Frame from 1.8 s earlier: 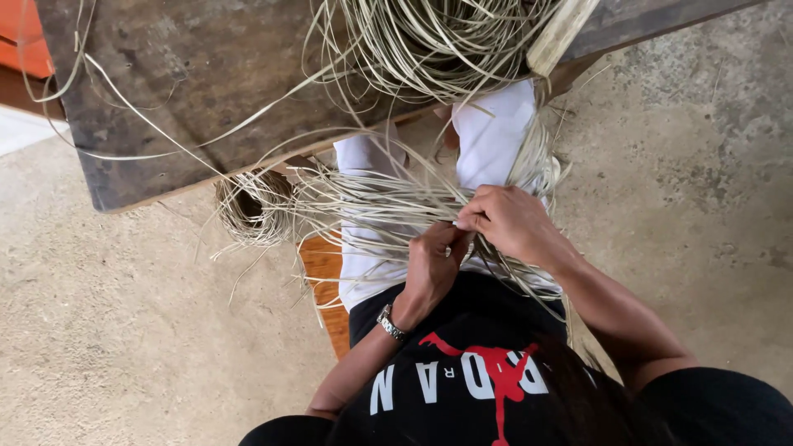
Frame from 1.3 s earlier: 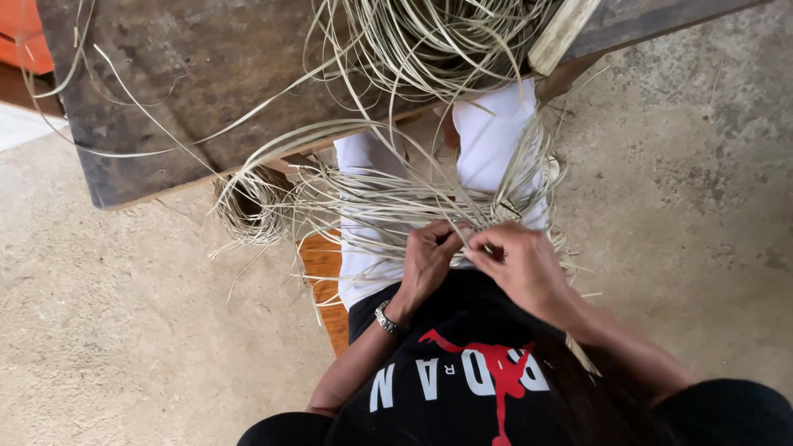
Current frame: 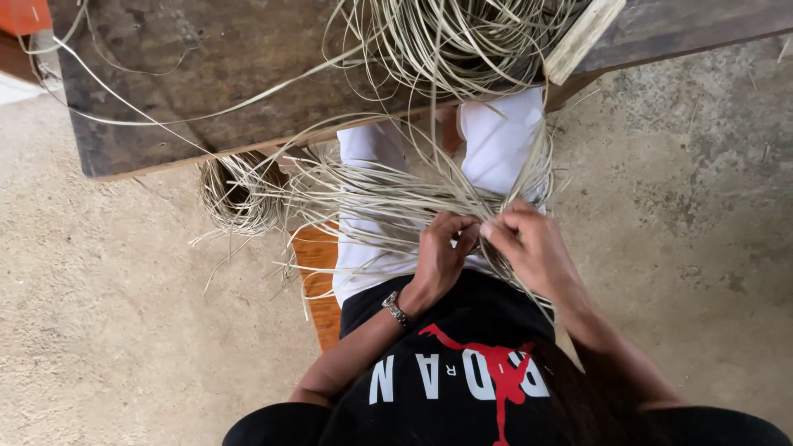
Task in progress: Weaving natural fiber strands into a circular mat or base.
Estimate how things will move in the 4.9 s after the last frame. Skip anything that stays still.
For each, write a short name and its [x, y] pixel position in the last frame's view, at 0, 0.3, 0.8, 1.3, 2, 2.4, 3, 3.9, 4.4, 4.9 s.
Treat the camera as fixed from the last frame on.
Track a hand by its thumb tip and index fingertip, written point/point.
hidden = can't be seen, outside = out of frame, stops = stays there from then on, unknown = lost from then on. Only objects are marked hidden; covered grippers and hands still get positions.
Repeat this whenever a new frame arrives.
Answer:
partly woven fiber base with loose strands: [477, 208] [467, 208] [470, 208] [472, 209] [465, 207] [461, 206] [484, 213] [486, 219] stops
left hand: [478, 228]/[480, 227] [480, 225]/[479, 225] [478, 226]/[481, 227] [482, 225]/[483, 229] [478, 226]/[481, 226] [476, 228]/[478, 228] [474, 232]/[478, 240] [475, 235]/[467, 247] [477, 234]/[468, 249] [482, 237]/[476, 244]
right hand: [483, 227]/[488, 236] [469, 207]/[466, 211] [483, 220]/[490, 220] [487, 218]/[488, 210] [470, 215]/[480, 215] [464, 214]/[476, 213] [481, 249]/[486, 244] [494, 251]/[495, 246] [492, 252]/[491, 244] [495, 251]/[494, 250]

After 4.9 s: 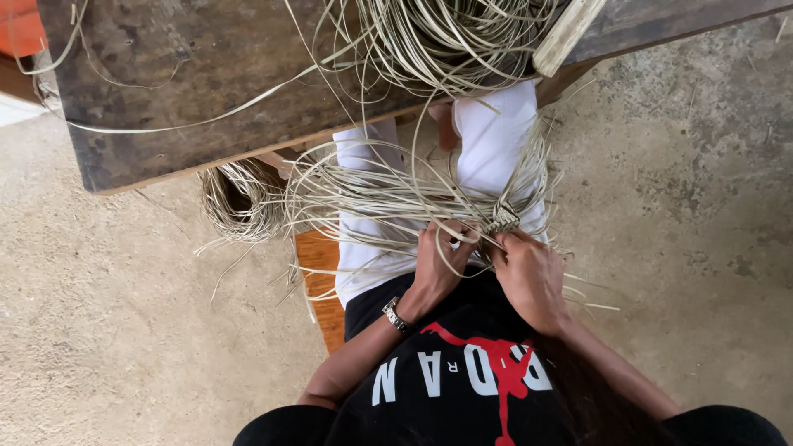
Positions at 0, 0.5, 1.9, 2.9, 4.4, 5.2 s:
partly woven fiber base with loose strands: [486, 216] [478, 210] [461, 211] [498, 209] [468, 204] [465, 203]
left hand: [480, 232]/[474, 239] [482, 225]/[481, 235] [477, 230]/[477, 242] [480, 208]/[480, 212] [480, 219]/[481, 221] [486, 225]/[485, 228]
right hand: [494, 246]/[494, 245] [495, 241]/[497, 246] [488, 209]/[473, 220] [499, 257]/[503, 244] [481, 212]/[485, 204] [468, 202]/[475, 198]

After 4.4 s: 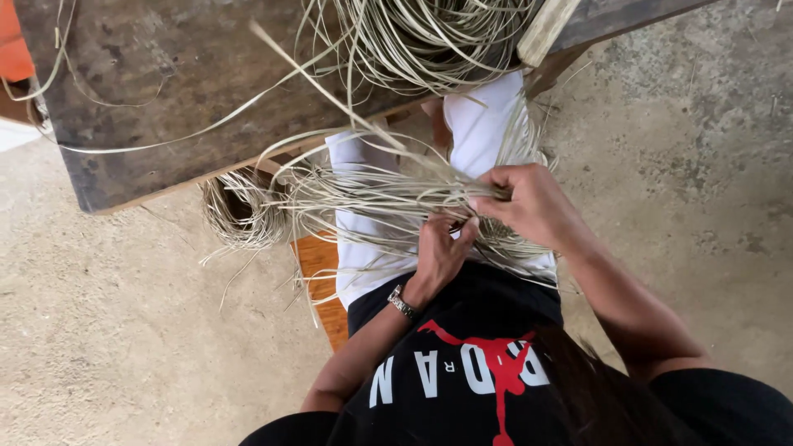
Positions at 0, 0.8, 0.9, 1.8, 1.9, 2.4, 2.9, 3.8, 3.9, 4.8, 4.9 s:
partly woven fiber base with loose strands: [461, 203] [459, 202] [458, 202] [486, 216] [485, 222] [481, 208] [468, 208] [462, 205] [461, 205] [486, 218] [488, 218]
right hand: [473, 212]/[477, 203] [462, 201]/[468, 197] [463, 201]/[468, 196] [497, 247]/[499, 244] [499, 247]/[508, 258] [489, 225]/[523, 238] [483, 216]/[491, 201] [472, 212]/[485, 214] [470, 209]/[483, 213] [498, 256]/[505, 246] [508, 250]/[518, 250]

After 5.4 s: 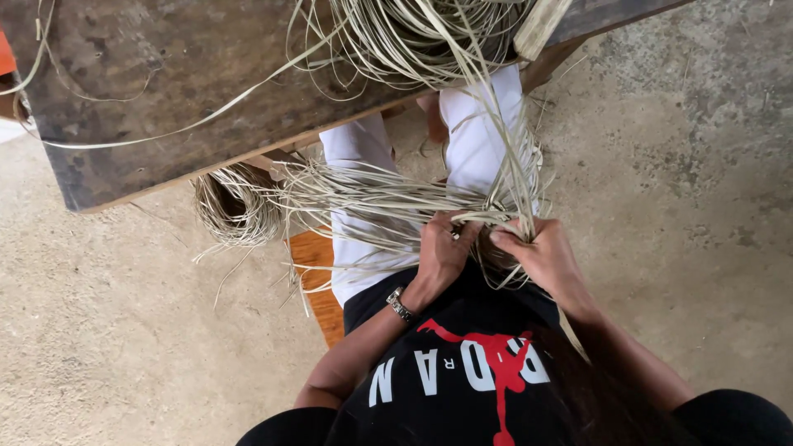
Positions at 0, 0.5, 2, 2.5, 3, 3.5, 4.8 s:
partly woven fiber base with loose strands: [481, 213] [471, 207] [471, 209] [470, 204] [466, 205] [467, 203] [496, 206]
left hand: [478, 221]/[472, 215] [474, 229]/[477, 229] [475, 224]/[474, 237] [488, 221]/[485, 231] [484, 222]/[484, 224] [482, 221]/[484, 224] [483, 214]/[481, 198]
right hand: [492, 241]/[496, 242] [477, 207]/[480, 213] [474, 221]/[494, 224] [469, 205]/[492, 205] [472, 203]/[481, 197] [469, 204]/[479, 200] [562, 217]/[611, 153]

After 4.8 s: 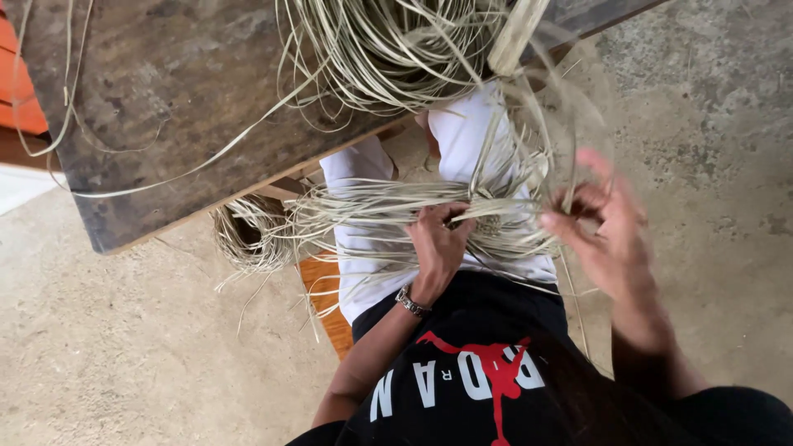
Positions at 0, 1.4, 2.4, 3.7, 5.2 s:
partly woven fiber base with loose strands: [483, 217] [474, 216] [484, 216] [467, 216] [475, 221]
left hand: [475, 224]/[472, 209] [223, 90]/[231, 111] [467, 239]/[463, 240] [474, 226]/[475, 227] [397, 120]/[393, 138]
right hand: [543, 223]/[583, 157] [547, 297]/[550, 293] [480, 254]/[491, 268] [482, 220]/[481, 218] [486, 256]/[492, 272]

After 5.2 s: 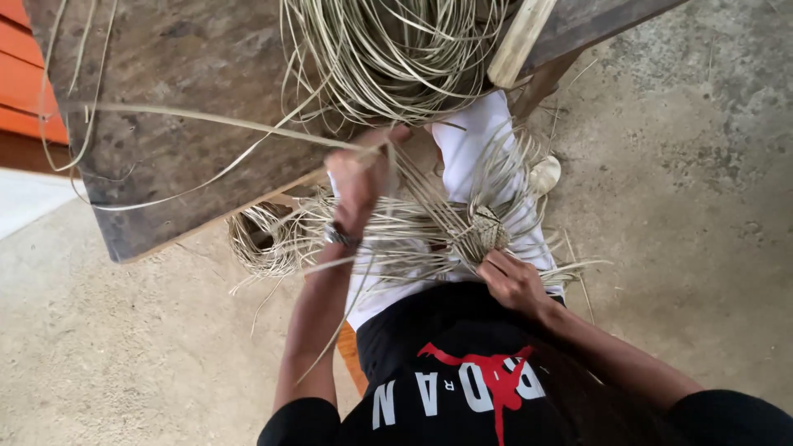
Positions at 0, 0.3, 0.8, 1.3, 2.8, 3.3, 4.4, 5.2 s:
partly woven fiber base with loose strands: [473, 233] [476, 232] [478, 229] [476, 229] [429, 229] [453, 241] [426, 232] [441, 238]
left hand: [394, 135]/[390, 152] [240, 39]/[220, 57] [436, 297]/[431, 303] [452, 233]/[449, 234] [444, 246]/[448, 254] [443, 246]/[448, 242] [444, 252]/[450, 250] [446, 246]/[452, 249]
right hand: [485, 268]/[492, 284] [483, 267]/[491, 281] [478, 258]/[490, 277] [477, 262]/[490, 275] [420, 252]/[431, 252] [447, 287]/[442, 281] [433, 242]/[439, 237] [449, 282]/[458, 282]

